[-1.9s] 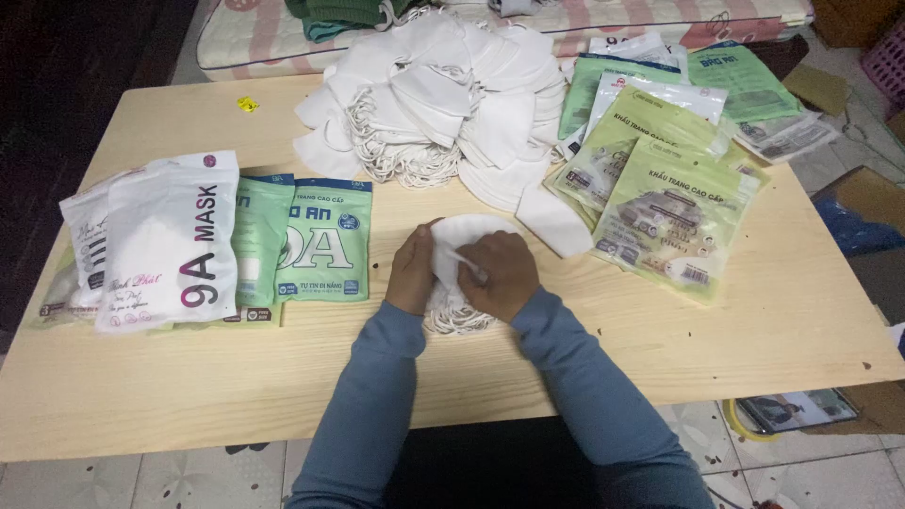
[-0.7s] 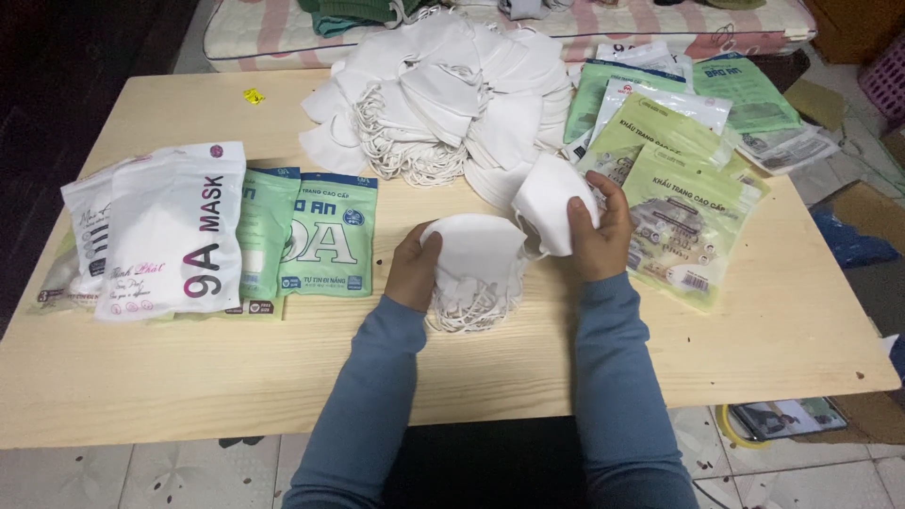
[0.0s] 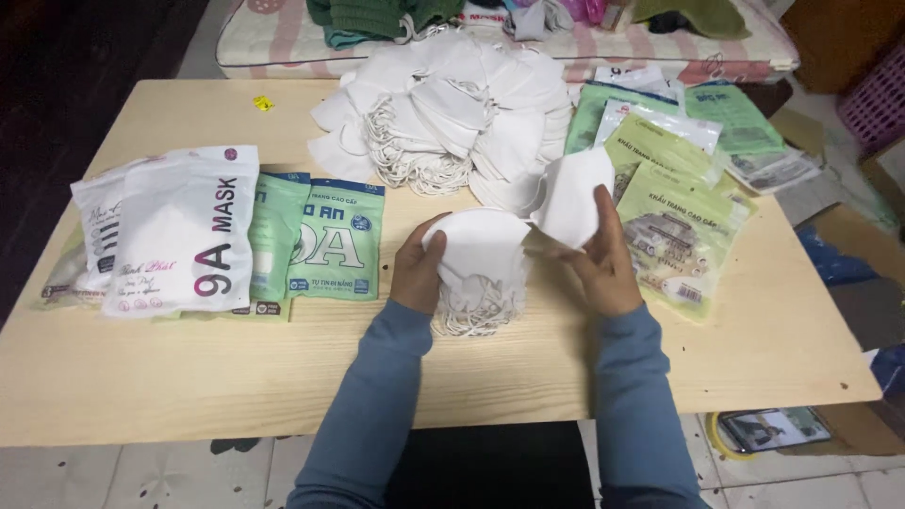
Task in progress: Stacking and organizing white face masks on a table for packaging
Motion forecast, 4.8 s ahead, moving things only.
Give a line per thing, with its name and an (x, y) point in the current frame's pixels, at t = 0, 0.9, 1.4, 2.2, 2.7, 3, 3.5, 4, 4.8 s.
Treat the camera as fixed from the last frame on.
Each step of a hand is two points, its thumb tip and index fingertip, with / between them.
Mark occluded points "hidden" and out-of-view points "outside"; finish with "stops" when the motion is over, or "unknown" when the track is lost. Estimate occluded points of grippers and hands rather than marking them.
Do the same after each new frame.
stack of white masks: (481, 266) (477, 279) (477, 279) (477, 279) (477, 279) (477, 279) (477, 279) (482, 283) (545, 218)
stack of white masks: (573, 198) (506, 422) (493, 469) (480, 442) (444, 461) (466, 450) (517, 380) (433, 302) (417, 285)
left hand: (441, 231)/(447, 214) (472, 368)/(497, 351) (451, 428)/(480, 406) (407, 389)/(421, 374) (394, 416)/(424, 399) (433, 408)/(449, 383) (477, 326)/(489, 309) (416, 277)/(417, 255) (379, 254)/(391, 245)
right hand: (566, 251)/(602, 191) (515, 392)/(521, 376) (499, 414)/(506, 392) (515, 384)/(519, 374) (454, 400)/(454, 391) (468, 393)/(470, 382) (512, 334)/(509, 328) (503, 269)/(505, 260) (554, 239)/(573, 187)

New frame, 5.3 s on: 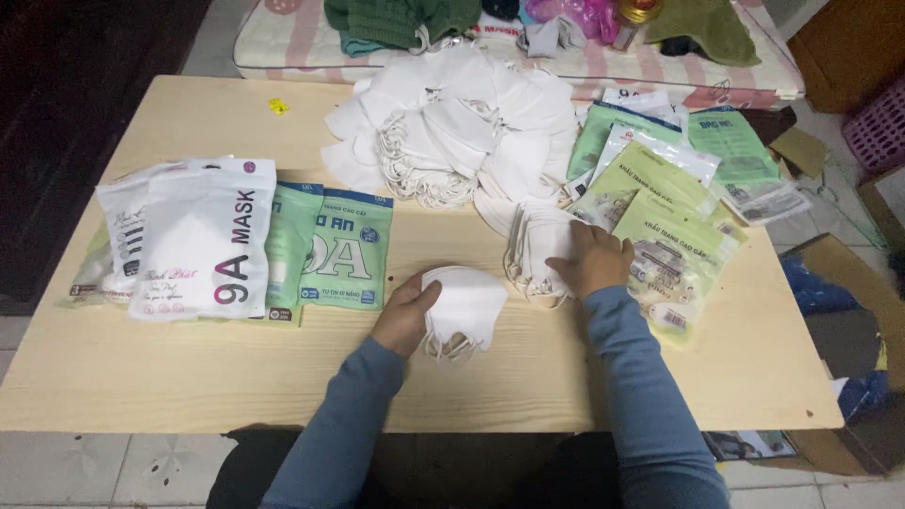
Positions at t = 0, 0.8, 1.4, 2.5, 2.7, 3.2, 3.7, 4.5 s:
stack of white masks: (462, 307) (465, 301) (476, 319) (480, 308) (481, 309) (471, 303) (462, 308) (476, 301)
white folded mask: hidden (535, 297) (488, 313) hidden hidden hidden hidden hidden
white folded mask: hidden hidden hidden hidden (565, 241) (531, 280) (505, 293) hidden
left hand: (441, 277)/(451, 268) (449, 275)/(457, 270) (455, 279)/(475, 284) (459, 276)/(471, 272) (456, 280)/(467, 274) (449, 278)/(460, 272) (448, 278)/(455, 270) (454, 273)/(460, 261)
right hand: (551, 261)/(575, 221) (553, 271)/(558, 256) (503, 291)/(506, 281) (570, 254)/(604, 215) (569, 257)/(600, 227) (544, 262)/(547, 257) (527, 274)/(527, 264) (520, 257)/(523, 250)

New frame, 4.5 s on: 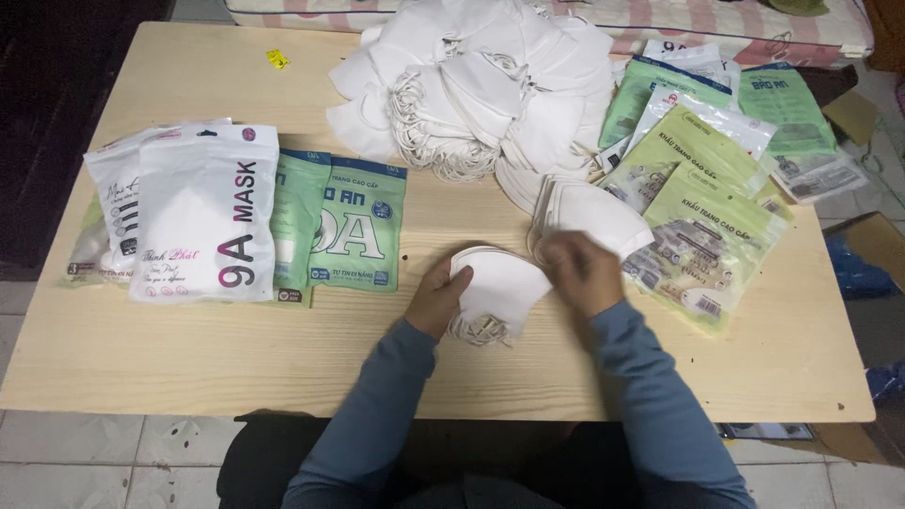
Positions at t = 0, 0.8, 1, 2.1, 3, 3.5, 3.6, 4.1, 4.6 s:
white folded mask: hidden (592, 219) (572, 234) hidden hidden hidden hidden hidden hidden
white folded mask: hidden hidden hidden (587, 218) (501, 282) hidden hidden hidden hidden
white folded mask: hidden hidden hidden hidden hidden (588, 221) (588, 219) (529, 268) hidden
left hand: (473, 262)/(480, 247) (473, 263)/(477, 249) (470, 262)/(477, 252) (475, 269)/(477, 251) (475, 268)/(472, 245) (474, 267)/(475, 242) (474, 269)/(462, 235) (465, 259)/(480, 257) (466, 271)/(471, 264)
right hand: (546, 243)/(549, 235) (615, 220)/(629, 215) (577, 241)/(592, 232) (588, 233)/(634, 191) (534, 253)/(544, 242) (596, 233)/(632, 200) (598, 235)/(620, 210) (562, 262)/(564, 243) (602, 235)/(643, 197)

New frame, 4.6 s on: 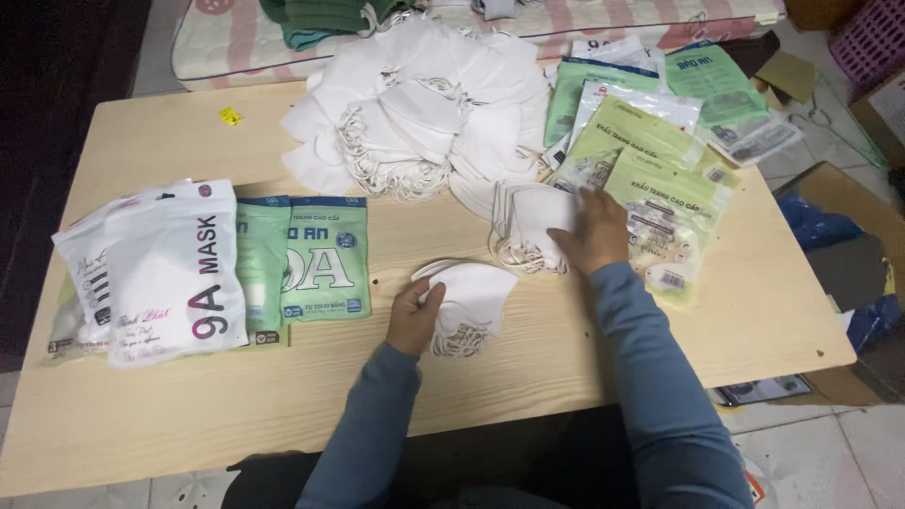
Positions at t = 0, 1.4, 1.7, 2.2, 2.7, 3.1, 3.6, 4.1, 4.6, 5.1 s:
stack of white masks: (468, 301) (451, 305) stops
white folded mask: (544, 219) (453, 302) hidden hidden hidden hidden hidden hidden hidden hidden
white folded mask: hidden hidden hidden (536, 223) (533, 243) (532, 243) (531, 229) (458, 307) hidden hidden
left hand: (432, 287)/(436, 279) (407, 290)/(421, 278) (414, 291)/(427, 281) (422, 293)/(431, 283) (405, 288)/(418, 276) (406, 286)/(421, 275) (407, 289)/(419, 278) (417, 292)/(434, 280) (406, 292)/(417, 281) (413, 288)/(423, 280)
right hand: (552, 231)/(582, 188) (454, 286)/(467, 275) (549, 226)/(569, 197) (563, 218)/(568, 206) (566, 230)/(568, 221) (554, 241)/(562, 217) (556, 232)/(563, 224) (465, 301)/(461, 269) (539, 242)/(561, 206) (549, 238)/(557, 225)

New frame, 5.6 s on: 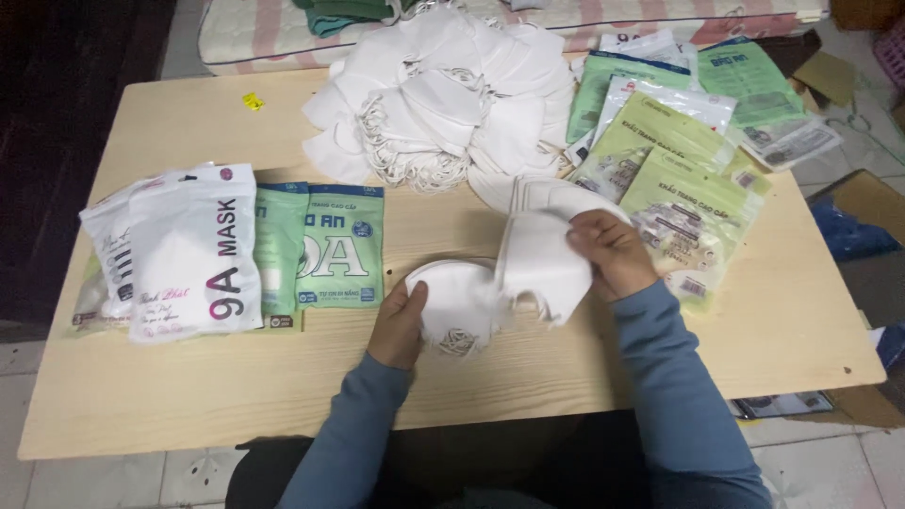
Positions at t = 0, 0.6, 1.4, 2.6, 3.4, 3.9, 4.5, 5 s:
stack of white masks: (455, 301) (470, 314) (473, 311) (475, 309) (470, 305) (461, 313) (477, 312) (481, 303)
white folded mask: (544, 263) (485, 306) hidden hidden hidden hidden hidden hidden
white folded mask: hidden hidden hidden hidden (573, 220) (506, 284) hidden hidden
left hand: (422, 280)/(434, 271) (433, 283)/(447, 276) (429, 275)/(450, 272) (443, 289)/(452, 280) (439, 287)/(444, 272) (431, 282)/(439, 269) (444, 291)/(448, 269) (455, 285)/(455, 268)
right hand: (567, 237)/(572, 222) (497, 276)/(501, 265) (488, 282)/(491, 271) (583, 226)/(610, 192) (598, 222)/(602, 206) (519, 266)/(520, 249) (573, 224)/(571, 217) (573, 228)/(602, 185)

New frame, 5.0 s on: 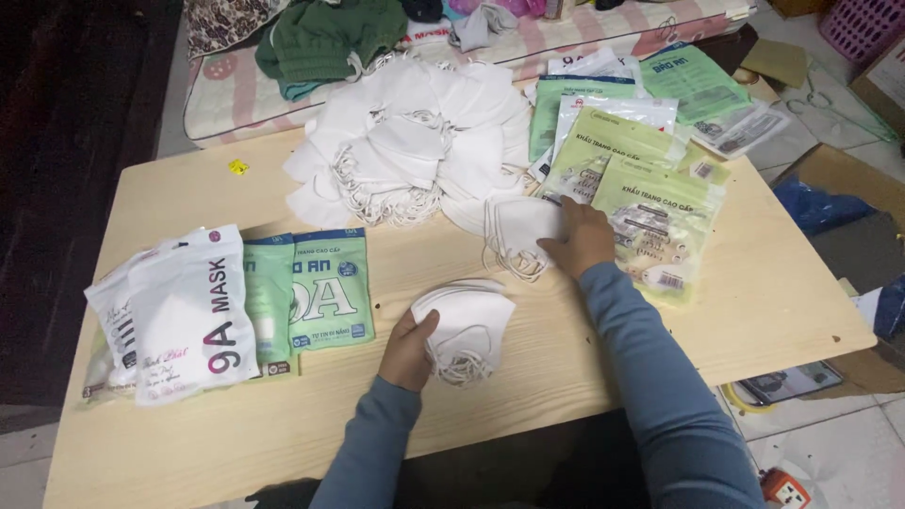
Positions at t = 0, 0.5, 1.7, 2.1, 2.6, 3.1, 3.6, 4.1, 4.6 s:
stack of white masks: (464, 325) (461, 322) (462, 322) (447, 330) (448, 323) (453, 327) (448, 327) (450, 329) (437, 328)
white folded mask: (529, 228) (515, 240) hidden hidden hidden hidden hidden hidden hidden
white folded mask: hidden hidden (525, 229) (466, 298) hidden hidden hidden hidden hidden
white folded mask: hidden hidden hidden hidden hidden (518, 227) (515, 245) (457, 312) hidden
white folded mask: hidden hidden hidden hidden hidden hidden hidden (509, 227) (498, 280)
left hand: (436, 310)/(436, 294) (428, 315)/(439, 297) (422, 306)/(430, 293) (398, 305)/(417, 293) (399, 304)/(414, 294) (409, 308)/(423, 301) (401, 307)/(415, 298) (396, 303)/(420, 299) (394, 304)/(412, 292)
right hand: (544, 241)/(563, 197) (546, 226)/(550, 211) (553, 213)/(554, 203) (497, 268)/(497, 260) (529, 228)/(534, 216) (546, 227)/(555, 214) (552, 222)/(558, 215) (489, 279)/(492, 273) (509, 246)/(513, 242)

